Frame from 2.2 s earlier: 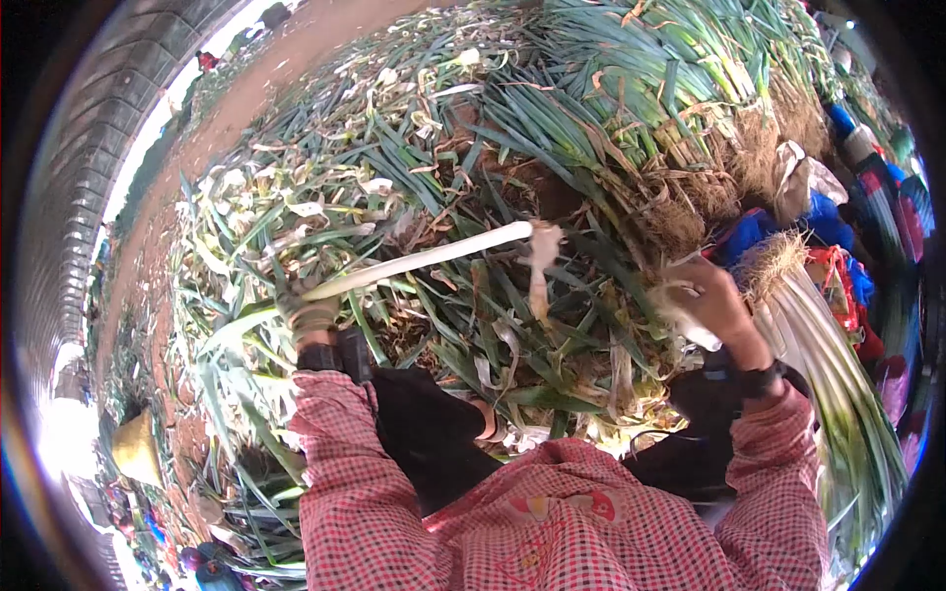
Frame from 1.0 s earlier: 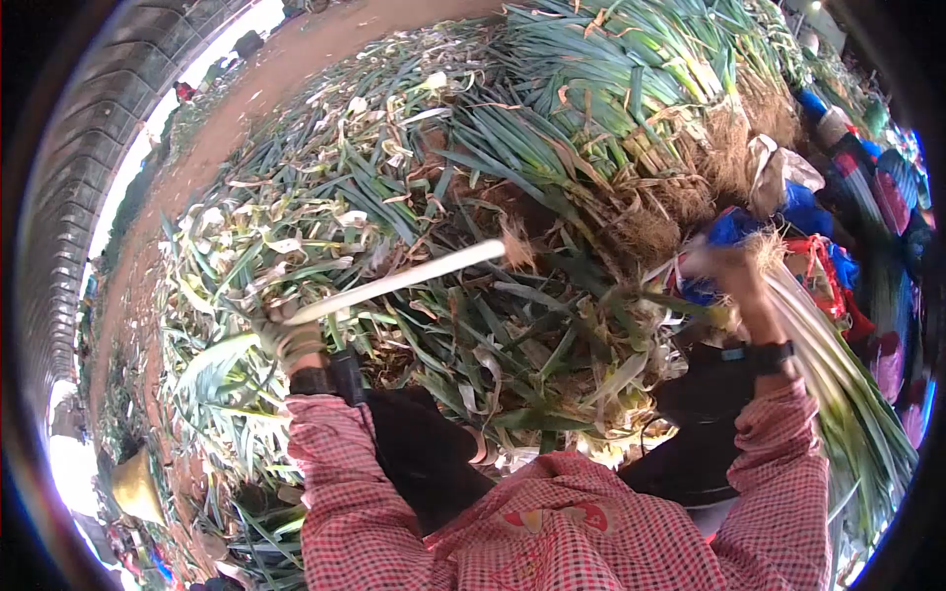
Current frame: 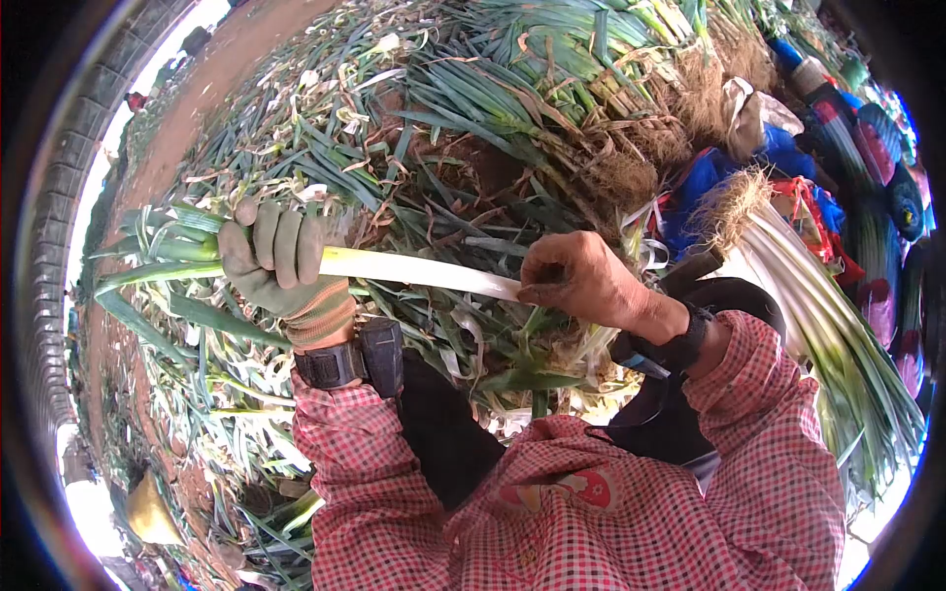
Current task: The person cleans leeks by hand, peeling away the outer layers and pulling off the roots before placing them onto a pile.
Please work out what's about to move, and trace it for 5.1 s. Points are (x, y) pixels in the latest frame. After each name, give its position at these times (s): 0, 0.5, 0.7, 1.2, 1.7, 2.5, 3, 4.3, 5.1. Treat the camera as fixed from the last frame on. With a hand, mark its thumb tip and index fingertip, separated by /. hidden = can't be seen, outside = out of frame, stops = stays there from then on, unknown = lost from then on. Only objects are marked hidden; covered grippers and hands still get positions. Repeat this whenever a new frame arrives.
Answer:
long straight leek: (355, 263) (351, 268) (348, 273) (367, 281) (378, 257) (386, 251) (378, 257) (366, 265) (373, 258)
left hand: (228, 229)/(248, 212) (228, 233)/(237, 239) (221, 242)/(230, 250) (222, 242)/(229, 263) (282, 210)/(299, 223) (270, 206)/(285, 216) (253, 203)/(263, 233) (229, 220)/(242, 253) (254, 231)/(288, 217)
right hand: (530, 297)/(532, 282) (581, 260)/(576, 258) (667, 195)/(655, 205) (564, 314)/(557, 316) (560, 313)/(560, 303) (565, 286)/(565, 285) (558, 318)/(553, 306) (551, 295)/(555, 316) (562, 275)/(569, 280)

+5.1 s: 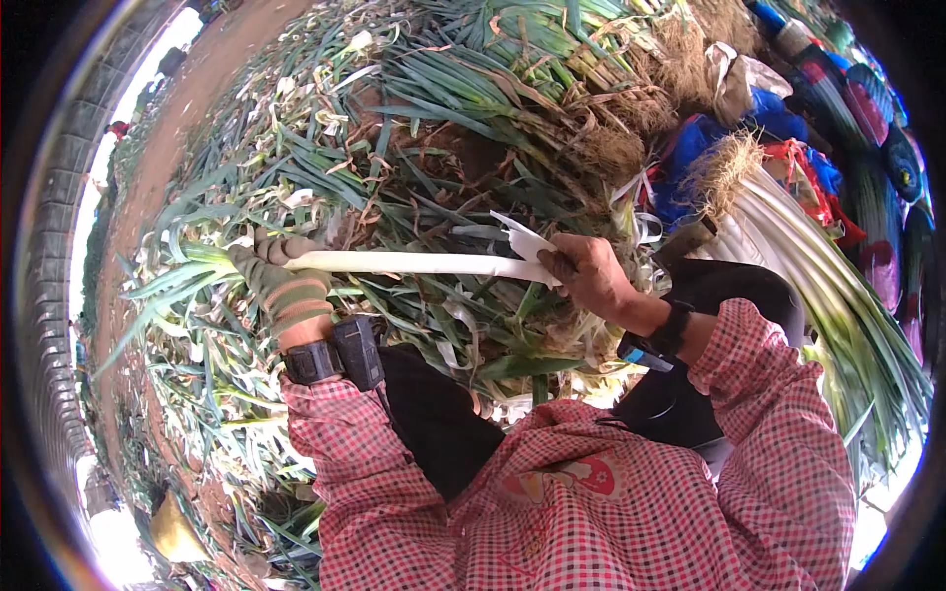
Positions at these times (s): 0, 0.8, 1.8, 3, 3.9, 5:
long straight leek: (347, 262) (329, 262) (323, 255) (562, 145) (805, 286) hidden
left hand: (234, 248)/(265, 230) (205, 240)/(233, 240) (212, 251)/(233, 242) (482, 223)/(490, 213) (415, 242)/(318, 186) (615, 182)/(600, 153)
right hand: (542, 259)/(551, 263) (541, 280)/(536, 284) (553, 282)/(558, 284) (646, 92)/(561, 70) (909, 349)/(873, 328) unknown

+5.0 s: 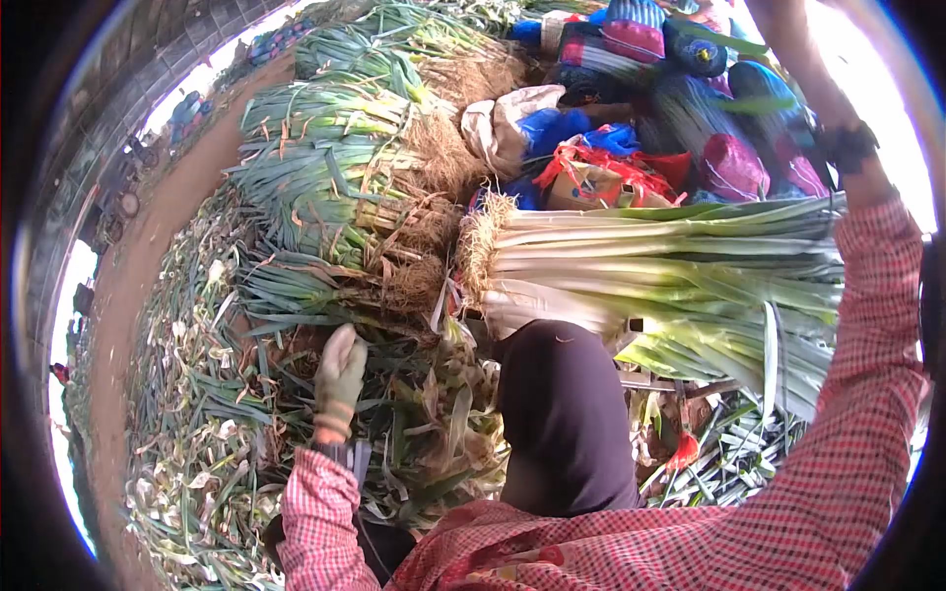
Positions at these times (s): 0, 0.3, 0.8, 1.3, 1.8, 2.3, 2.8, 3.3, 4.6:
long straight leek: (761, 30) (659, 201) (657, 224) (663, 222) (650, 219) (650, 219) hidden hidden hidden
leek with curved stalk: hidden hidden hidden hidden hidden hidden (299, 314) (346, 293) (319, 432)
left hand: (362, 349)/(349, 329) (482, 256)/(476, 230) (517, 232)/(518, 222) (512, 237)/(511, 225) (514, 240)/(507, 234) (438, 310)/(417, 272) (237, 443)/(244, 433) unknown
right hand: (712, 4)/outside (671, 194)/(642, 174) (682, 216)/(655, 196) (675, 236)/(672, 205) (676, 241)/(658, 212) (685, 239)/(664, 215) (376, 330)/(376, 319) (384, 283)/(389, 270) (447, 544)/(426, 510)

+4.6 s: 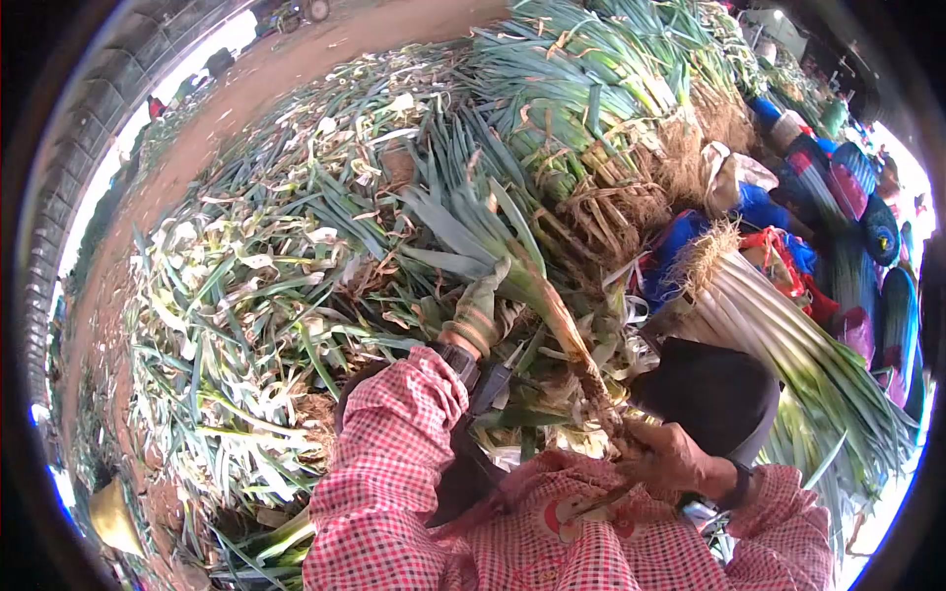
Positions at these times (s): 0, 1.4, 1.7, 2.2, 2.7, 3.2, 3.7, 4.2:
leek with curved stalk: (540, 295) (361, 266) (312, 268) (364, 254) (389, 234) (415, 241) (434, 243) (412, 260)
left hand: (497, 256)/(507, 255) (362, 272)/(344, 252) (279, 273)/(275, 248) (332, 258)/(339, 237) (357, 247)/(394, 232) (409, 269)/(411, 235) (431, 269)/(430, 250) (479, 319)/(489, 301)
right hand: (616, 469)/(614, 428) (531, 334)/(526, 316) (578, 336)/(582, 324) (423, 366)/(397, 346) (445, 325)/(458, 297) (458, 324)/(472, 301) (453, 320)/(463, 303) (454, 333)/(474, 332)

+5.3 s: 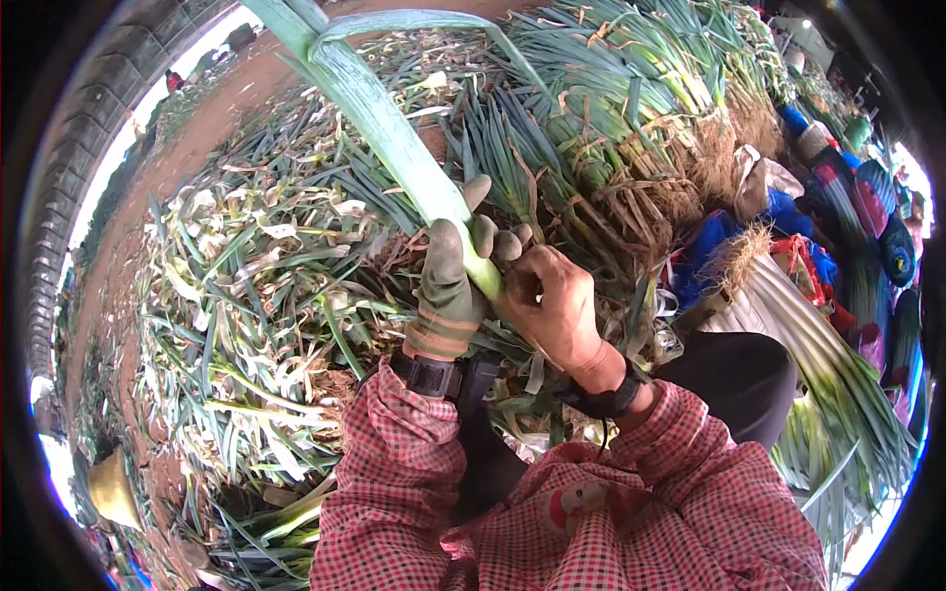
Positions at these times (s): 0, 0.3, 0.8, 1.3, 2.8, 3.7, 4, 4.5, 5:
leek with curved stalk: (451, 222) (446, 240) (421, 234) (460, 208) (466, 217) (461, 222) (446, 216) (404, 212) (387, 236)
left hand: (432, 227)/(482, 181) (407, 238)/(482, 174) (372, 225)/(429, 168) (458, 204)/(450, 184) (484, 209)/(452, 186) (475, 211)/(436, 199) (452, 205)/(414, 188) (394, 195)/(366, 176) (334, 221)/(379, 209)
right hand: (518, 285)/(527, 284) (552, 267)/(545, 273) (618, 291)/(616, 298) (511, 263)/(503, 228) (510, 278)/(509, 256) (507, 268)/(518, 263) (569, 263)/(576, 268) (638, 253)/(644, 254) (552, 263)/(549, 262)

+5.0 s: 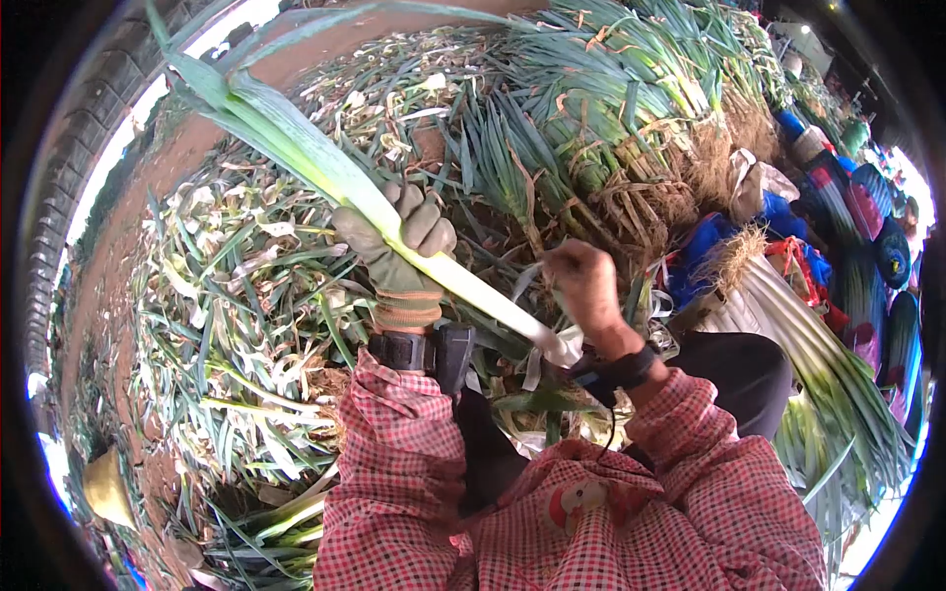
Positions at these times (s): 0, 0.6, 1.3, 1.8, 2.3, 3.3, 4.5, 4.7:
leek with curved stalk: (392, 229) (358, 248) (396, 275) (372, 284) (417, 252) (420, 277) (597, 243) (814, 208)
left hand: (339, 213)/(384, 202) (283, 224)/(312, 217) (334, 205)/(347, 229) (329, 235)/(325, 237) (305, 232)/(333, 240) (321, 230)/(353, 219) (533, 227)/(544, 213) (580, 226)/(587, 229)
right hand: (550, 260)/(547, 259) (585, 318)/(595, 258) (575, 393)/(521, 364) (736, 460)/(689, 442) (598, 305)/(600, 260) (608, 350)/(613, 286) (579, 279)/(577, 219) (825, 223)/(821, 201)

